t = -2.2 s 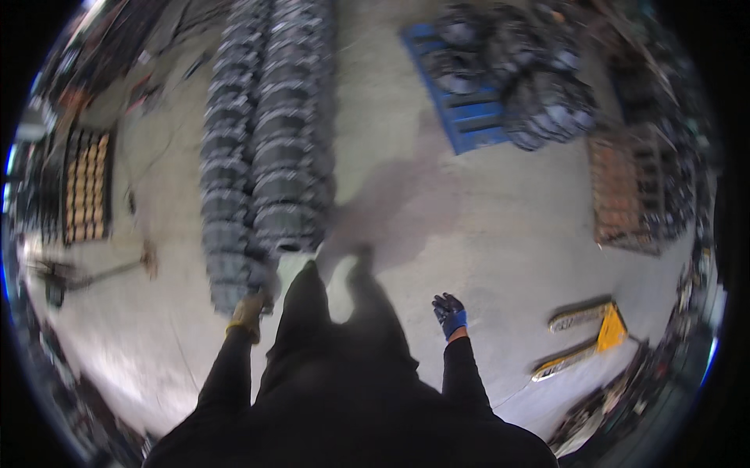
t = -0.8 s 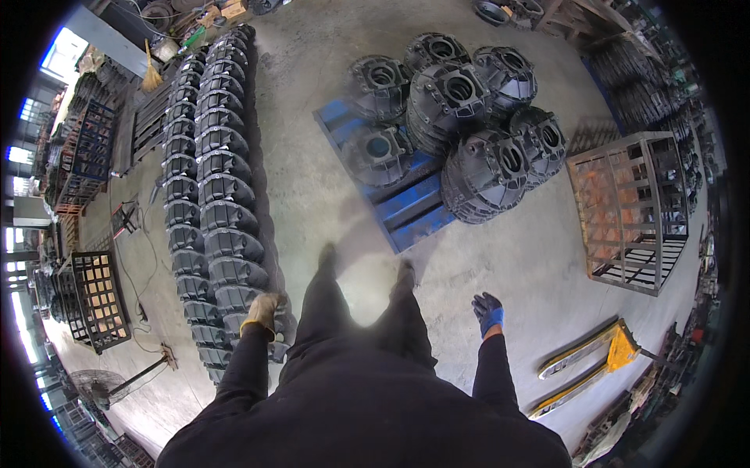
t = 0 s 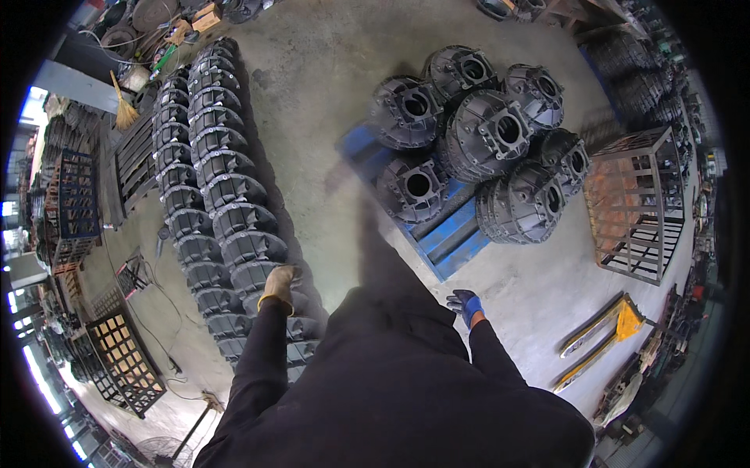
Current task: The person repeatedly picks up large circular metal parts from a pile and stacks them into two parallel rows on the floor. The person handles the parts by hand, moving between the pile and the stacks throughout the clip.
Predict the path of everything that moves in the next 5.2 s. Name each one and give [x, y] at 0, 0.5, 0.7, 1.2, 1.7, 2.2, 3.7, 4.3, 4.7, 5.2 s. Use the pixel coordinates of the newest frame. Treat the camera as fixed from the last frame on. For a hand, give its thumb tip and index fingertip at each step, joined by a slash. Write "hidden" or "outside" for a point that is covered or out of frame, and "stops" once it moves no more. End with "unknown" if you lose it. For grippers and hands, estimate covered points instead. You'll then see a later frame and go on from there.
gray metal bell housing: [405, 111] [405, 111] [405, 111] [405, 111] [407, 115] [406, 115] [464, 281] [439, 425] [366, 438] [344, 403]
gray metal bell housing: [414, 188] [414, 188] [414, 188] [414, 188] [414, 191] [402, 198] [285, 325] [319, 382] [324, 406] [351, 423]
left hand: [299, 293]/[299, 272] [299, 139]/[301, 139] [347, 104]/[350, 103] [408, 99]/[413, 101] [399, 97]/[401, 95] [397, 97]/[401, 97] [483, 303]/[478, 292] [439, 446]/[440, 437] [361, 453]/[363, 446] [331, 417]/[335, 408]
right hand: [456, 290]/[451, 290] [432, 212]/[428, 214] [417, 209]/[414, 210] [374, 196]/[374, 199] [402, 178]/[403, 189] [399, 202]/[397, 211] [274, 336]/[268, 323] [304, 380]/[301, 367] [312, 398]/[313, 389] [350, 423]/[351, 418]

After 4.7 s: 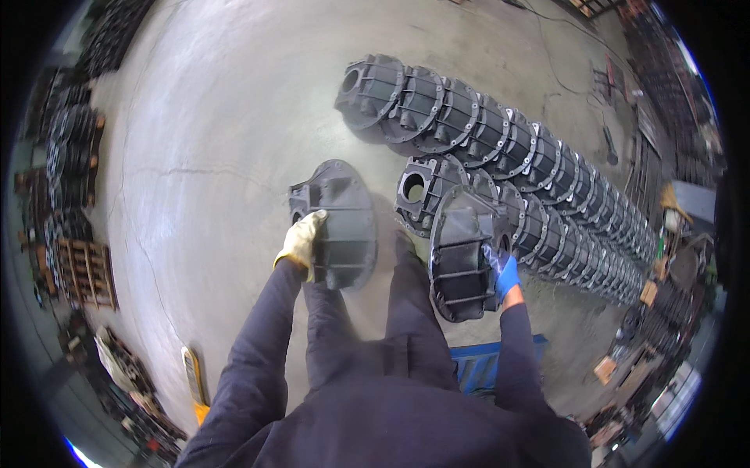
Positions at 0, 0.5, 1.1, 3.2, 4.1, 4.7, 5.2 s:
gray metal bell housing: [335, 225] [379, 194] [396, 184] [412, 182] stops
gray metal bell housing: [466, 254] [419, 270] [406, 278] [360, 181] [363, 174] [370, 164] [370, 164]
left hand: [323, 215]/[326, 216] [380, 172]/[383, 183] [395, 164]/[395, 170] [183, 67]/[177, 73] [193, 65]/[189, 69] [200, 107]/[200, 111] [285, 137]/[288, 142]
right hand: [485, 250]/[485, 250] [438, 290]/[436, 289] [412, 301]/[413, 303] [343, 197]/[350, 192] [340, 186]/[345, 182] [316, 258]/[320, 250] [263, 331]/[266, 325]

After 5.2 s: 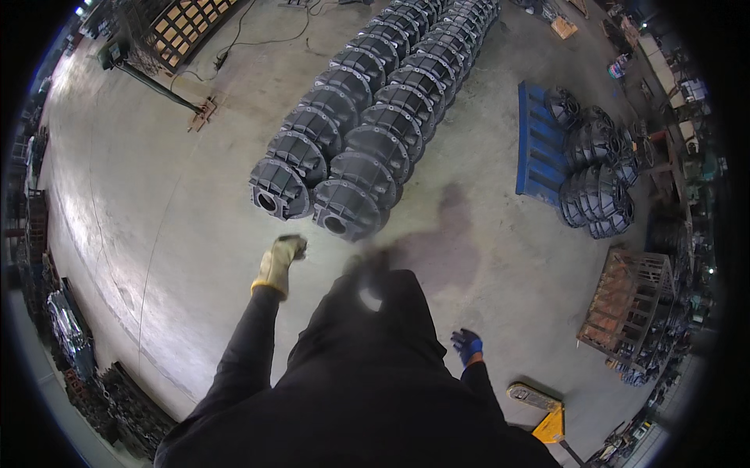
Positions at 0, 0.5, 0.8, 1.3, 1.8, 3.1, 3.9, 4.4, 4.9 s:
left hand: [299, 246]/[303, 247] [349, 232]/[351, 234] [380, 246]/[378, 249] [422, 154]/[422, 142] [445, 95]/[444, 95] [491, 17]/[490, 17] outside/[504, 0] outside outside
right hand: [463, 329]/[459, 328] [486, 314]/[480, 314] [529, 271]/[523, 272] [540, 230]/[534, 234] [546, 199]/[543, 199] [576, 102]/[572, 104] [577, 59]/[575, 62] [579, 69]/[575, 73] [579, 50]/[576, 53]

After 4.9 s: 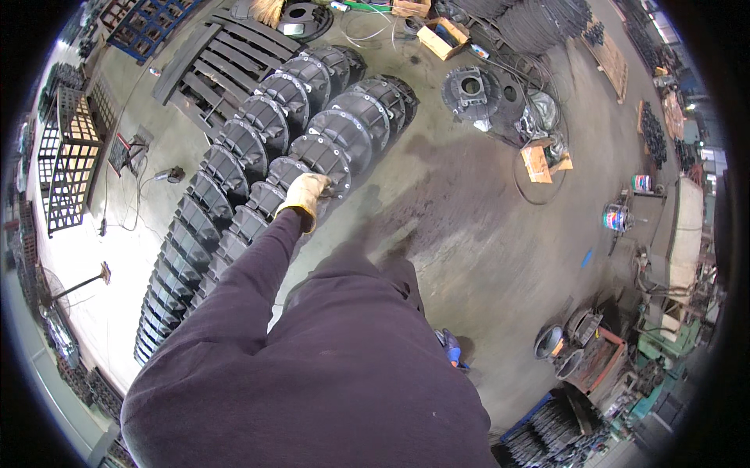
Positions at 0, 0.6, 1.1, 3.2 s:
left hand: [324, 193]/[329, 188] [293, 252]/[298, 254] [379, 320]/[384, 318] [273, 432]/[272, 431]
right hand: [449, 331]/[441, 329] [498, 213]/[494, 215] [420, 137]/[420, 138] [186, 391]/[187, 388]

